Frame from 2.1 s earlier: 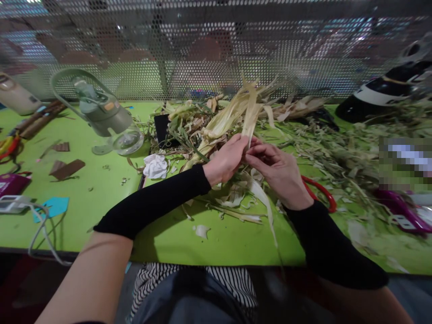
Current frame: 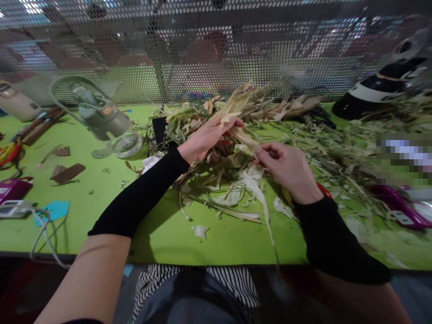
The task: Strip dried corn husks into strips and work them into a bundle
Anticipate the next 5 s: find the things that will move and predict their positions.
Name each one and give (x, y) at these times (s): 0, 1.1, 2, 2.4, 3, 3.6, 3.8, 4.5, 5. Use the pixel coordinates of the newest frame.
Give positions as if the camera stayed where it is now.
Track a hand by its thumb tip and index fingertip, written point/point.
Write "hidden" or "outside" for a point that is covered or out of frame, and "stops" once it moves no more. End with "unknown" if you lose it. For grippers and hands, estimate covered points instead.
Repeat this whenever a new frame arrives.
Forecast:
pale corn husk strip bundle: (244, 139) (273, 144) (259, 149) (266, 153) (274, 152) (271, 158) (269, 157) (258, 152) (224, 117)
left hand: (234, 117)/(240, 126) (260, 153)/(257, 165) (259, 154)/(258, 165) (265, 159)/(264, 172) (255, 161)/(257, 179) (260, 177)/(252, 192) (254, 179)/(251, 192) (243, 165)/(239, 178) (216, 141)/(221, 149)
right hand: (252, 151)/(255, 157) (298, 131)/(305, 130) (254, 145)/(254, 152) unknown

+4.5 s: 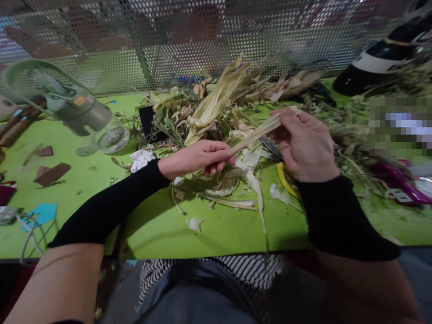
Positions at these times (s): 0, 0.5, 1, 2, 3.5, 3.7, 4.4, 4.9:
pale corn husk strip bundle: (253, 137) (214, 100) (220, 104) (212, 96) (237, 112) (213, 68) (229, 40) (236, 109)
long white husk strip: (257, 189) (257, 189) (257, 189) (257, 189) (248, 174) (252, 173) stops
thin green binding thread: hidden hidden (235, 156) (296, 143) (286, 122) (274, 130) hidden hidden
left hand: (237, 152)/(232, 166) (207, 128)/(212, 136) (213, 136)/(218, 142) (207, 123)/(207, 131) (213, 142)/(209, 151) (201, 119)/(199, 128) (224, 79)/(228, 90) (227, 114)/(221, 130)
right hand: (277, 107)/(274, 116) (221, 173)/(235, 172) (228, 149)/(235, 154) (332, 91)/(350, 108) (288, 100)/(293, 112) (265, 119)/(279, 118) (248, 91)/(243, 102) (238, 90)/(238, 99)

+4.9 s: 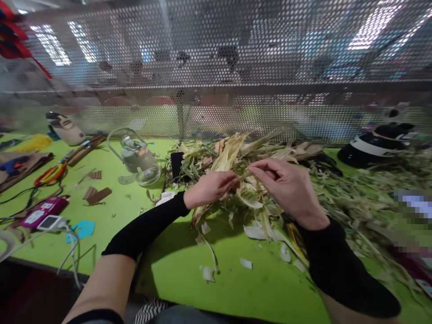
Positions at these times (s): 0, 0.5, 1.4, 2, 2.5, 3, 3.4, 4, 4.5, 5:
pale corn husk strip bundle: (246, 178) (244, 160) (238, 178) (249, 190) (245, 164) (254, 177) (247, 171) (240, 173) (236, 168) (237, 168)
left hand: (239, 180)/(234, 190) (233, 173)/(233, 183) (235, 180)/(234, 189) (241, 168)/(232, 177) (238, 165)/(226, 175) (245, 181)/(238, 192) (238, 167)/(234, 178) (237, 176)/(238, 185) (230, 171)/(228, 176) (231, 170)/(228, 175)
right hand: (248, 168)/(248, 172) (245, 173)/(246, 179) (241, 177)/(243, 183) (245, 176)/(242, 181) (235, 199)/(235, 196) (237, 170)/(243, 181) (236, 168)/(237, 178) (241, 161)/(244, 178) (230, 174)/(236, 185) (229, 177)/(238, 187)

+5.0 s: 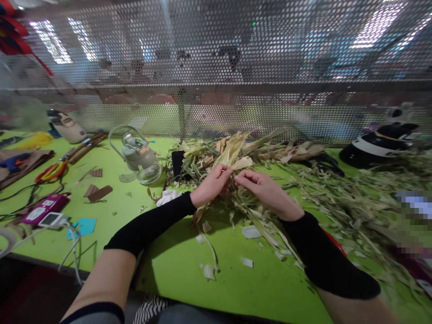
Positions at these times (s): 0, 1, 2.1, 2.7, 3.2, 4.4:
pale corn husk strip bundle: (239, 167) (240, 171) (225, 119) (250, 166) (239, 180) (244, 177)
left hand: (233, 169)/(230, 174) (231, 171)/(230, 177) (207, 140)/(208, 145) (237, 169)/(238, 176) (235, 175)/(232, 180) (238, 181)/(233, 187)
right hand: (231, 176)/(240, 186) (232, 170)/(233, 177) (242, 190)/(246, 192) (232, 167)/(229, 172) (238, 160)/(248, 185) (237, 170)/(245, 176)

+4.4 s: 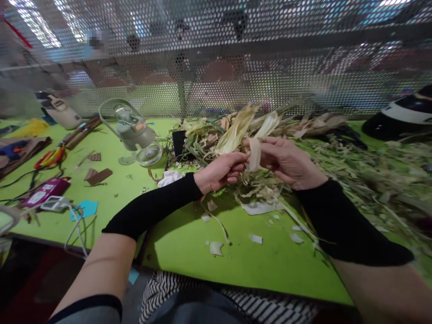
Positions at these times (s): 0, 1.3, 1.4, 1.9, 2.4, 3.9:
pale corn husk strip bundle: (255, 149) (251, 132) (247, 135) (241, 136) (247, 150) (253, 169)
left hand: (248, 155)/(243, 161) (250, 148)/(248, 151) (251, 153)/(251, 153) (247, 156)/(244, 150) (250, 147)/(251, 150) (262, 155)/(248, 152)
right hand: (248, 142)/(257, 148) (242, 142)/(253, 142) (244, 143)/(251, 143) (241, 146)/(250, 148) (248, 135)/(255, 144) (256, 151)/(257, 161)

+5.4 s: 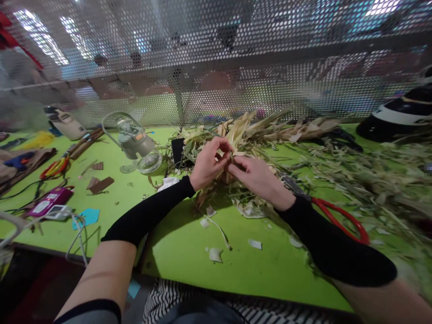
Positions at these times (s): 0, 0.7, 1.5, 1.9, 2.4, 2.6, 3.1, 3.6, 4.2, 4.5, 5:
pale corn husk strip bundle: (230, 162) (240, 162) (246, 162) (238, 160) (237, 168) (232, 165) (235, 165) (240, 168) (243, 178) (241, 171) (241, 166)
thin green binding thread: hidden (253, 147) (246, 148) (243, 153) (237, 153) hidden hidden hidden (248, 158) hidden hidden
left hand: (228, 153)/(228, 149) (235, 153)/(232, 152) (236, 155)/(240, 151) (235, 148)/(234, 146) (239, 149)/(234, 152) (235, 147)/(229, 149) (231, 146)/(229, 148) (244, 156)/(232, 157) (243, 162)/(237, 165) (239, 155)/(235, 157) (234, 160)/(237, 156)
right hand: (225, 165)/(234, 174) (252, 150)/(256, 158) (248, 145)/(251, 157) (243, 155)/(249, 163) (244, 148)/(251, 157) (239, 151)/(241, 162) (235, 148)/(241, 155) (234, 147)/(245, 158) (248, 149)/(253, 149) (234, 158)/(234, 161) (235, 157)/(239, 163)

